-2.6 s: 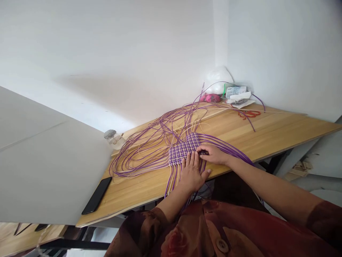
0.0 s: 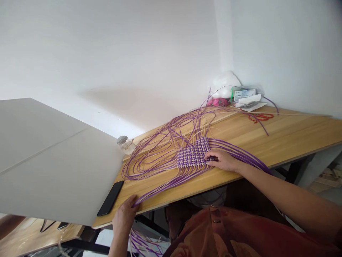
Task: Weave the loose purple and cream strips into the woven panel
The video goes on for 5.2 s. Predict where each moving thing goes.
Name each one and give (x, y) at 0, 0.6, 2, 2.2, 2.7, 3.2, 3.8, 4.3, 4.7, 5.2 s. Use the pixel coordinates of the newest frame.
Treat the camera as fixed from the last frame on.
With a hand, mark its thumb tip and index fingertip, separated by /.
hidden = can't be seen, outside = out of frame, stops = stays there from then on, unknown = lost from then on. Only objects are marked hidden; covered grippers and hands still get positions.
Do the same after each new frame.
black smartphone: (111, 198) (111, 198) (111, 198) (111, 198) (112, 192) (126, 176) stops
left hand: (136, 202)/(135, 196) (113, 217)/(113, 215) (100, 220)/(96, 216) (107, 214)/(105, 213) (119, 197)/(109, 201) (124, 186)/(121, 181) (94, 213)/(91, 216) (97, 216)/(95, 219) (100, 209)/(96, 209) unknown

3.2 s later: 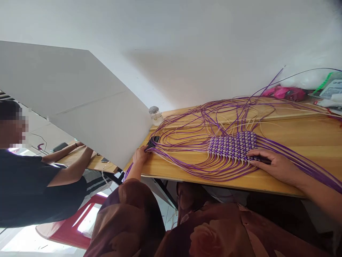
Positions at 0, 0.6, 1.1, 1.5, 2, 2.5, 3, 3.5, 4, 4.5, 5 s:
left hand: (150, 151)/(148, 146) (125, 162)/(123, 163) (127, 165)/(125, 166) (130, 160)/(126, 159) unknown
right hand: (250, 161)/(247, 155) (250, 161)/(247, 155) (250, 161)/(247, 155) (251, 161)/(248, 155) (250, 160)/(247, 155) (250, 160)/(247, 155) (251, 160)/(247, 154) (251, 159)/(248, 154) (271, 176)/(269, 161) (324, 202)/(341, 177) outside

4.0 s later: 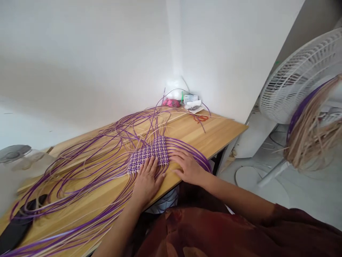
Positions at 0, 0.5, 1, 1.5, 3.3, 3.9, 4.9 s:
right hand: (173, 170)/(169, 159) (198, 168)/(196, 151) (219, 150)/(212, 145) (250, 126)/(254, 125) (224, 120)/(223, 113) (211, 126)/(207, 124) (205, 117)/(203, 118)

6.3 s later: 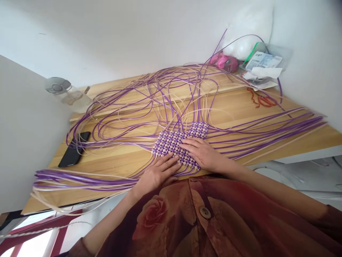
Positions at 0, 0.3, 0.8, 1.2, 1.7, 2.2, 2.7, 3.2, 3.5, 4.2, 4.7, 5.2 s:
purple and cream woven panel with loose strips: (179, 146) (179, 153) (179, 156) (180, 156) (178, 155) (178, 152) (176, 154) (177, 152) stops
left hand: (175, 178)/(181, 165) (170, 188)/(180, 177) (169, 196)/(180, 182) (169, 198)/(179, 184) (168, 192)/(175, 186) (159, 141)/(163, 143) (166, 145)/(167, 145) (166, 145)/(165, 146) (166, 142)/(168, 143) stops
right hand: (190, 153)/(180, 146) (189, 162)/(180, 153) (188, 169)/(180, 156) (189, 168)/(180, 157) (188, 167)/(179, 157) (189, 155)/(183, 155) (176, 153)/(172, 146) (168, 140)/(169, 140) (167, 127)/(171, 130) (165, 133)/(167, 134) unknown

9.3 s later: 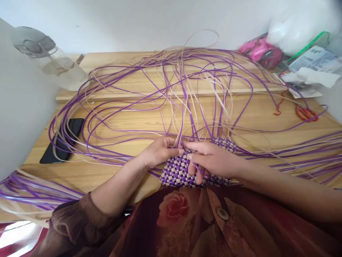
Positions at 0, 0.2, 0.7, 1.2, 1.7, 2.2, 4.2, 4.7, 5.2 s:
left hand: (187, 153)/(189, 152) (189, 152)/(189, 151) (189, 156)/(186, 149) (187, 156)/(185, 149) (187, 157)/(186, 143) (188, 149)/(186, 151) (188, 151)/(184, 150) (188, 151)/(184, 151) (188, 151)/(187, 149)
right hand: (189, 157)/(179, 149) (184, 159)/(178, 143) (188, 139)/(180, 137) (183, 138)/(182, 140) (194, 151)/(196, 157) (190, 151)/(195, 156) unknown

